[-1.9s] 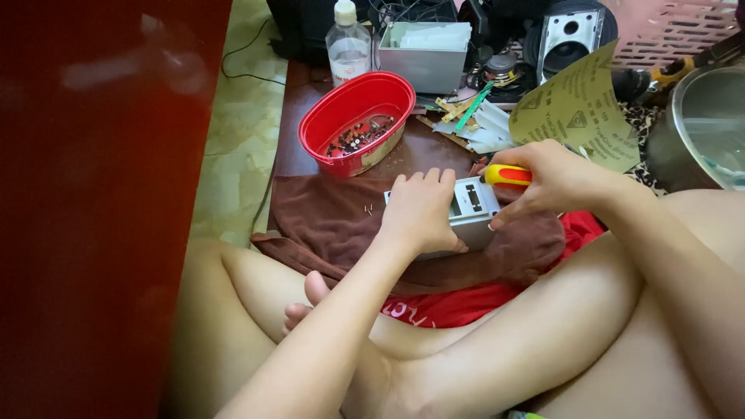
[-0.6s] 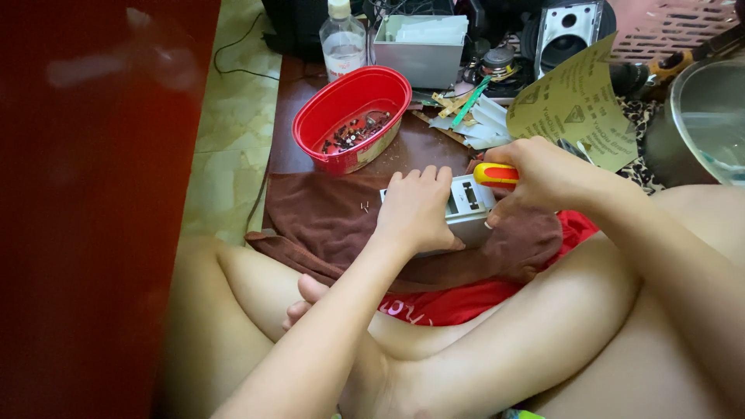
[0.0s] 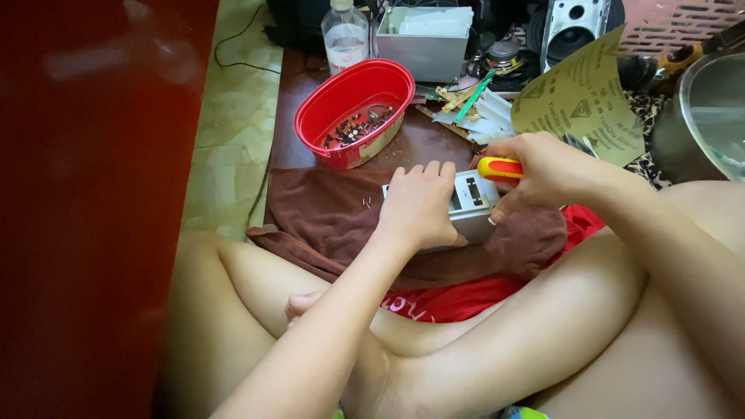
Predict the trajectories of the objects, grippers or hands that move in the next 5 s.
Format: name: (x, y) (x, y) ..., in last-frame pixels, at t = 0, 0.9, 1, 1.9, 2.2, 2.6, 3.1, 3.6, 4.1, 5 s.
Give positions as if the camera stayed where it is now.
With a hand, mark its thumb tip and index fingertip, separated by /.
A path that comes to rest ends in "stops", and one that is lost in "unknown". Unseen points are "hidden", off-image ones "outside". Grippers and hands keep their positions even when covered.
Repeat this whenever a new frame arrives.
small silver speaker box: (459, 208) (447, 214) (447, 216) (445, 217) (446, 217) (445, 218) (444, 207) stops
yellow and red screwdriver: (505, 170) (505, 178) (503, 180) (509, 180) (508, 180) (504, 181) (515, 163) (637, 65) (634, 104) (622, 105)
left hand: (466, 241)/(444, 183) (429, 249)/(412, 190) (430, 251)/(412, 193) (430, 253)/(402, 200) (431, 255)/(401, 200) (430, 256)/(401, 200) (439, 247)/(403, 189) (319, 207)/(311, 202) (370, 194)/(360, 203) (368, 197)/(366, 198)
right hand: (498, 222)/(484, 171) (504, 224)/(498, 195) (502, 225)/(515, 194) (503, 224)/(510, 195) (506, 226)/(505, 196) (507, 227)/(496, 185) (495, 215)/(494, 174) (596, 48)/(604, 62) (629, 49)/(627, 56) (610, 51)/(603, 73)

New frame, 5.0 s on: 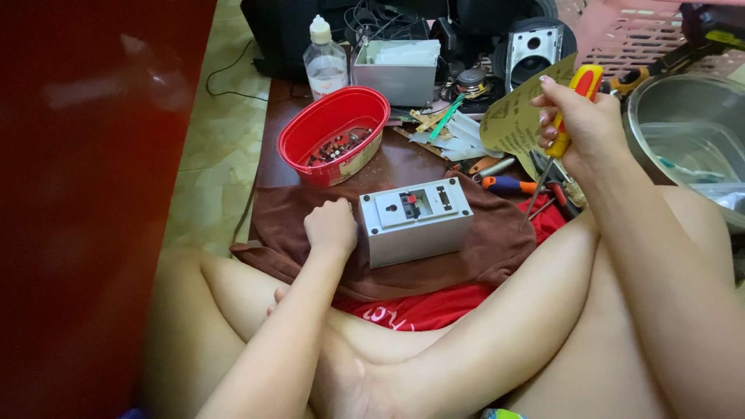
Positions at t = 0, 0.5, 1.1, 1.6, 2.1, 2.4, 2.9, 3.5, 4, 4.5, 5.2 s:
left hand: (343, 215)/(342, 217) (347, 213)/(340, 216) (343, 220)/(338, 216) (337, 213)/(326, 206) (333, 209)/(327, 209) (350, 211)/(328, 209) (347, 213)/(335, 212) (349, 215)/(340, 207) (347, 216)/(339, 207) (335, 213)/(334, 200) (349, 206)/(341, 209)

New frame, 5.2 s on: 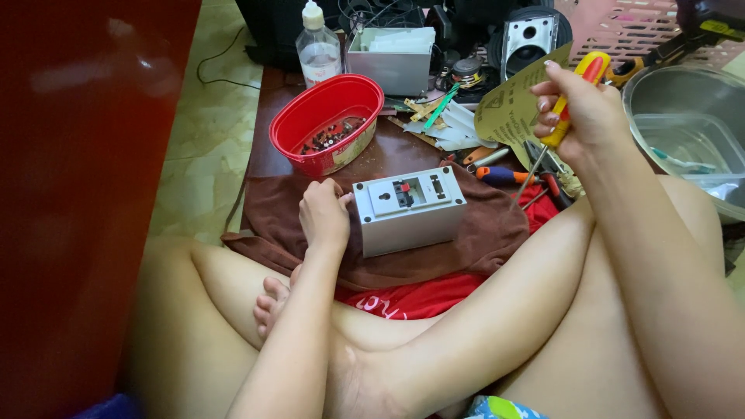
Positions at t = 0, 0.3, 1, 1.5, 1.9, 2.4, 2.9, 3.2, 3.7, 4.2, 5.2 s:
yellow and red screwdriver: (563, 119) (575, 100) (564, 79) (552, 93) (553, 93) (552, 88) (554, 85) (552, 87) (556, 88) (565, 85) (563, 86)
left hand: (345, 196)/(338, 199) (345, 195)/(336, 200) (307, 169)/(309, 160) (402, 136)/(423, 170) (412, 131)/(427, 170) (420, 128)/(436, 167) (433, 130)/(445, 171) (433, 130)/(445, 170) (415, 128)/(430, 162) (365, 160)/(358, 166) (394, 237)/(369, 185)
right hand: (554, 65)/(544, 85) (612, 44)/(566, 65) (582, 48)/(577, 64) (560, 60)/(551, 83) (561, 62)/(557, 77) (561, 57)/(556, 66) (567, 51)/(568, 64) (564, 52)/(565, 65) (568, 54)/(570, 64) (578, 50)/(580, 61) (583, 51)/(581, 66)

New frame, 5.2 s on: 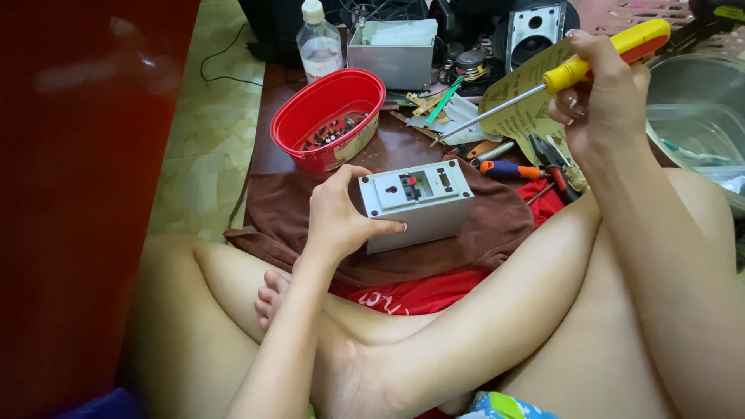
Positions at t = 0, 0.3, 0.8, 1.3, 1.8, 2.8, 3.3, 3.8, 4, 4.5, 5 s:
small silver speaker box: (417, 205) (410, 205) (401, 206) (400, 206) (399, 207) (397, 214) (393, 218) (390, 231) stops
yellow and red screwdriver: (566, 74) (520, 92) (454, 117) (447, 121) (437, 125) (365, 150) (362, 153) (363, 156) (361, 167) (365, 167) (342, 181)
small metal screw: (435, 142) (398, 174) (366, 206) (367, 211) (367, 212) hidden hidden hidden hidden hidden hidden
left hand: (395, 232)/(369, 180) (389, 233)/(367, 181) (392, 237)/(366, 181) (392, 236)/(365, 181) (393, 238)/(364, 181) (391, 238)/(361, 181) (392, 240)/(362, 179) (370, 192)/(371, 190) (386, 197)/(382, 196) (384, 189)/(366, 159) (369, 198)/(358, 182)
right hand: (585, 38)/(584, 53) (527, 58)/(529, 72) (442, 88)/(463, 93) (435, 91)/(454, 92) (419, 97)/(442, 93) (338, 171)/(357, 152) (327, 166)/(361, 161) (329, 170)/(374, 171) (329, 175)/(325, 143) (330, 164)/(382, 137) (319, 186)/(341, 156)

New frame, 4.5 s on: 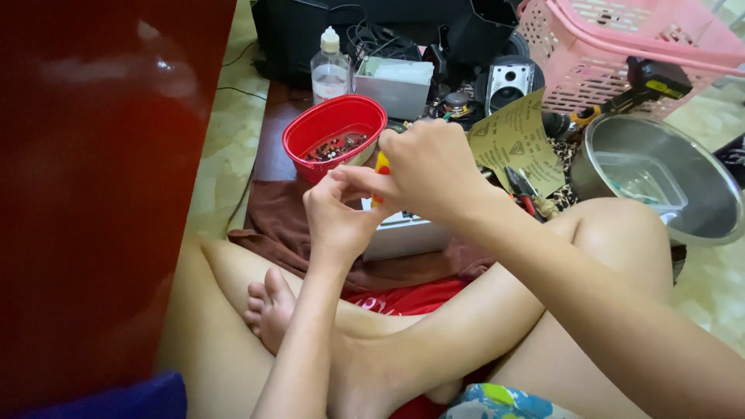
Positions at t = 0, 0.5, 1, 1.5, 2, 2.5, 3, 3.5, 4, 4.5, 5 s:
yellow and red screwdriver: (381, 180) (361, 190) (364, 185) (358, 176) (364, 182) (374, 181) (366, 185) stops
left hand: (395, 201)/(381, 174) (381, 207)/(374, 192) (373, 220)/(370, 182) (382, 201)/(368, 185) (370, 198)/(366, 184) (384, 213)/(378, 186) (389, 210)/(380, 183) (390, 207)/(384, 184) (388, 215)/(383, 206) (387, 218)/(384, 192) (383, 213)/(385, 202)
right hand: (353, 174)/(398, 156) (343, 192)/(363, 169) (359, 200)/(371, 174) (342, 171)/(370, 164) (354, 195)/(362, 162) (359, 198)/(369, 177) (369, 202)/(353, 175) (369, 209)/(374, 178) (354, 198)/(363, 171) (374, 199)/(374, 175) (370, 201)/(365, 174)

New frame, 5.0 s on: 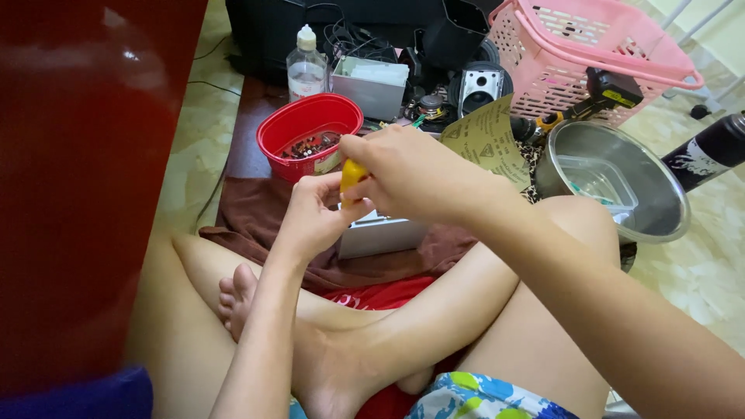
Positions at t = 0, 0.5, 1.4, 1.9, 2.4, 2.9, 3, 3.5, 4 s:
left hand: (368, 204)/(370, 193) (373, 205)/(372, 190) (366, 214)/(372, 199) (377, 213)/(369, 183) (371, 219)/(362, 188) (370, 219)/(370, 198) (373, 216)/(370, 191) (367, 205)/(360, 173) (397, 204)/(385, 182)
right hand: (357, 190)/(352, 164) (351, 188)/(354, 163) (338, 194)/(368, 166) (341, 182)/(372, 172) (351, 198)/(361, 171) (357, 184)/(366, 173) (339, 179)/(367, 164) (345, 183)/(362, 161) (348, 197)/(367, 165)

